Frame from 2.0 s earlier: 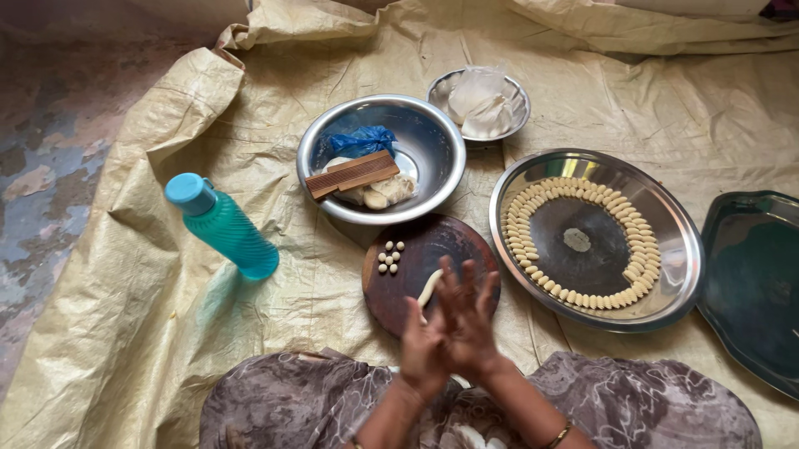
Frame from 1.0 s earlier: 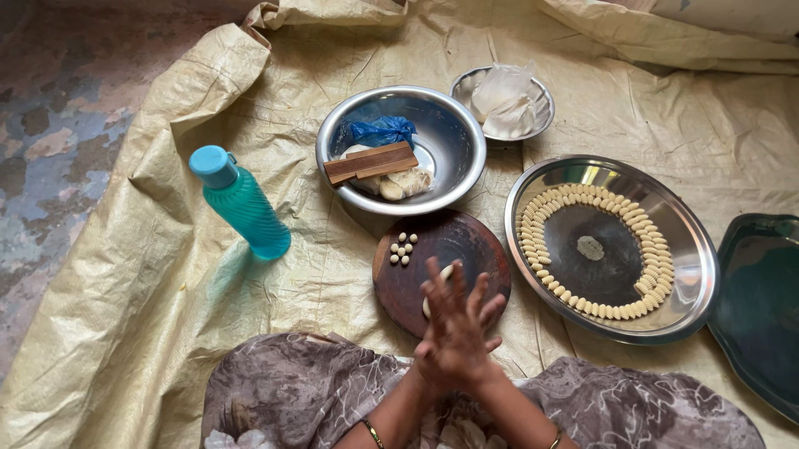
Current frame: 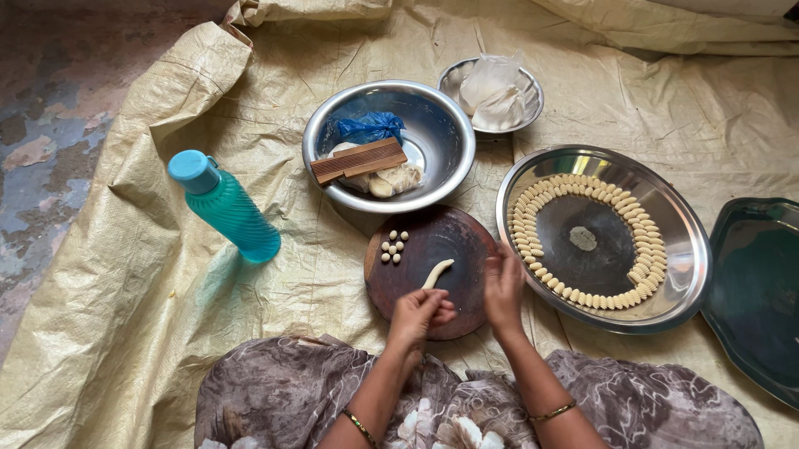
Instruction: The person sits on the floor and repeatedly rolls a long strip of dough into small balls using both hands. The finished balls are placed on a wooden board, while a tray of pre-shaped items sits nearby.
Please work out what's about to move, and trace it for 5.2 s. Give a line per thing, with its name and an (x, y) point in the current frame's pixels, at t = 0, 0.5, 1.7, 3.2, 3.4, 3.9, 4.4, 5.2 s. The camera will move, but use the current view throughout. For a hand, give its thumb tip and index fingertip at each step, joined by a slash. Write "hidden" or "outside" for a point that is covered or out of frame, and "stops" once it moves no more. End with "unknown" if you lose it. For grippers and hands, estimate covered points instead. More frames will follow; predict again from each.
left hand: (441, 294)/(446, 295) (393, 272)/(381, 251) (449, 284)/(453, 289) (431, 280)/(462, 249) (399, 276)/(443, 260) (399, 280)/(442, 257) (404, 281)/(465, 264) (420, 306)/(459, 269)
right hand: (491, 257)/(498, 243) (454, 275)/(457, 265) (448, 291)/(443, 271) (436, 297)/(432, 258) (418, 322)/(410, 273) (410, 337)/(393, 285) (399, 373)/(385, 311) (426, 336)/(423, 275)

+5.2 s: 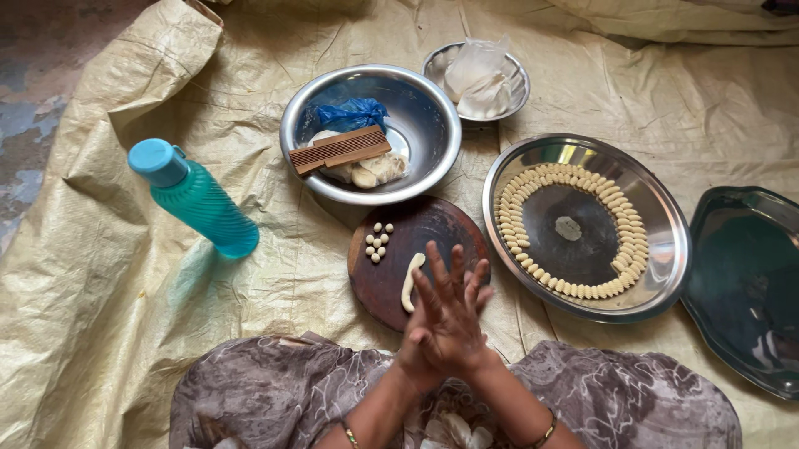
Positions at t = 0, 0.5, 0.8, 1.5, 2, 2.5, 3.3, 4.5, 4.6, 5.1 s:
long dough strip: (409, 282) (409, 282) (409, 282) (409, 282) (409, 282) (409, 282) (425, 256) (497, 304) (476, 304) (494, 300)
small dough ball: hidden hidden hidden (400, 269) (367, 255) stops
left hand: (406, 300)/(446, 262) (410, 288)/(451, 261) (385, 274)/(445, 263) (412, 276)/(403, 265) (371, 265)/(361, 248) (369, 268)/(358, 248) (426, 266)/(413, 252) (480, 313)/(487, 269) (462, 299)/(476, 258) (466, 303)/(491, 267)
right hand: (414, 333)/(410, 269) (417, 328)/(415, 263) (399, 312)/(399, 268) (444, 268)/(455, 253) (430, 278)/(436, 263) (429, 279)/(435, 264) (439, 271)/(441, 260) (540, 260)/(537, 224) (514, 273)/(511, 234) (538, 265)/(552, 221)

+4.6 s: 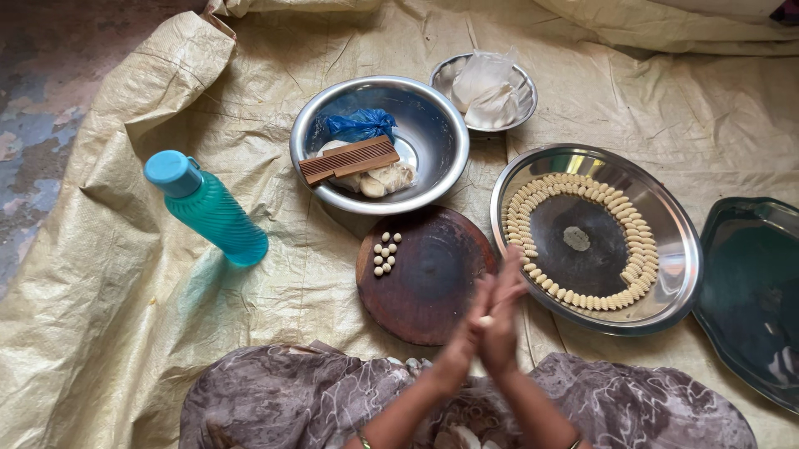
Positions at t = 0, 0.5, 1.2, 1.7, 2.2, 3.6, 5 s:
long dough strip: (484, 322) (501, 319) (503, 322) (432, 313) (416, 326) hidden (453, 297)
left hand: (471, 314)/(485, 271) (475, 318)/(501, 280) (512, 342)/(496, 290) (452, 292)/(454, 297) (447, 303)/(447, 313) (432, 267)/(443, 253) (387, 383)/(400, 315)
right hand: (524, 286)/(520, 247) (548, 279)/(561, 234) (559, 269)/(575, 234) (462, 286)/(452, 271) (445, 309)/(441, 293) (433, 305)/(430, 298) (413, 388)/(408, 320)

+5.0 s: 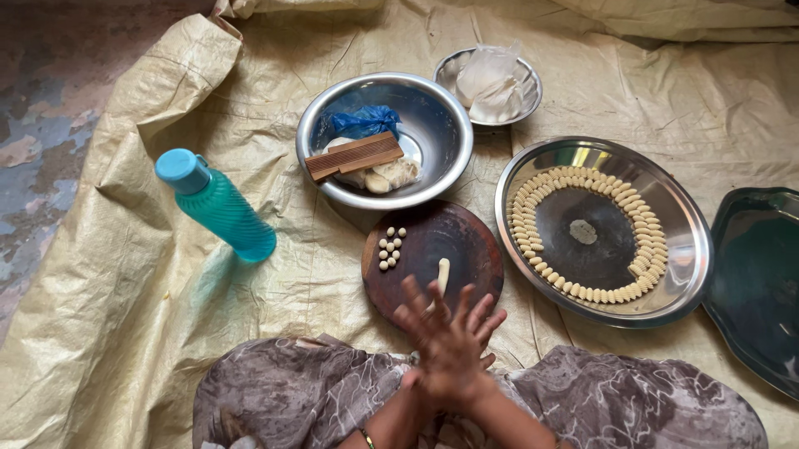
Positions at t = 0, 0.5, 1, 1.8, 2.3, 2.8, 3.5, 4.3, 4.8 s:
small dough ball: hidden hidden hidden hidden hidden hidden hidden (410, 279) (368, 257)
left hand: (383, 376)/(395, 309) (409, 342)/(452, 275) (410, 298)/(467, 288) (407, 297)/(476, 289) (405, 302)/(475, 284) (442, 309)/(484, 299) (394, 305)/(458, 280) (418, 280)/(414, 277) (367, 260)/(365, 255)
right hand: (407, 380)/(402, 313) (419, 350)/(412, 286) (429, 336)/(421, 277) (393, 397)/(381, 330) (397, 396)/(382, 325) (436, 311)/(448, 258) (393, 385)/(378, 319) (449, 297)/(449, 283) (441, 295)/(443, 282)

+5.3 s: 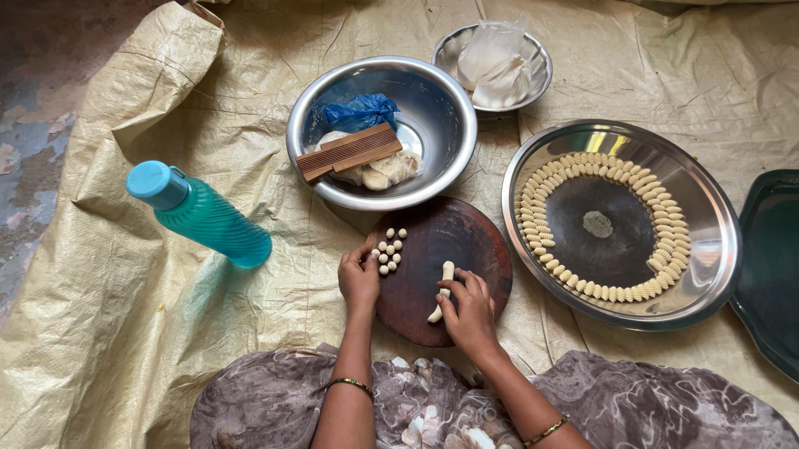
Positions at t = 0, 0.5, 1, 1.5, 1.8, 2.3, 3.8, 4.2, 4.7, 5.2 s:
long dough strip: (444, 292) (444, 292) (444, 292) (444, 292) (447, 276) (477, 289) (545, 371) (430, 401) (499, 375) (512, 372)
left hand: (374, 255)/(370, 248) (364, 262)/(363, 248) (365, 260)/(362, 245) (361, 263)/(363, 246) (447, 271)/(433, 271) (480, 292)/(483, 283) (510, 407)/(528, 314) (396, 332)/(439, 249) (475, 361)/(496, 287) (486, 377)/(495, 291)
right hand: (440, 298)/(442, 285) (444, 294)/(443, 286) (444, 294)/(443, 285) (451, 290)/(461, 263) (479, 270)/(496, 250) (519, 253)/(515, 233) (613, 304)/(590, 230) (456, 411)/(426, 325) (541, 330)/(539, 263) (559, 335)/(569, 255)

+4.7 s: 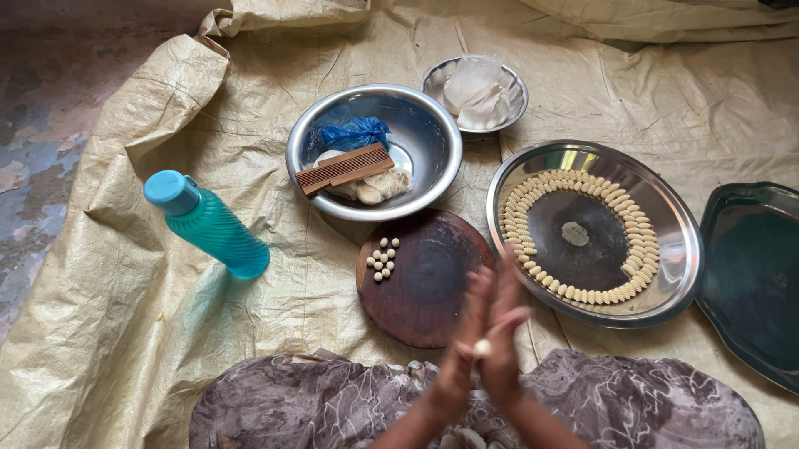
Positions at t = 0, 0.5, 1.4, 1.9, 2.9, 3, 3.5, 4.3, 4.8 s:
long dough strip: (482, 349) (490, 343) (512, 325) (431, 338) (458, 333) (442, 326) (414, 329) (418, 316) (429, 300)
left hand: (460, 342)/(478, 279) (470, 352)/(477, 281) (499, 380)/(507, 305) (397, 305)/(426, 263) (454, 324)/(465, 314) (439, 315)/(450, 312) (431, 309)/(437, 314) (435, 303)/(438, 309) (440, 301)/(441, 303)
right hand: (518, 312)/(515, 256) (533, 313)/(540, 246) (569, 282)/(574, 225) (442, 342)/(450, 291) (464, 271)/(470, 246) (458, 272)/(452, 256) (437, 320)/(422, 295) (437, 307)/(433, 296) (455, 298)/(456, 297)

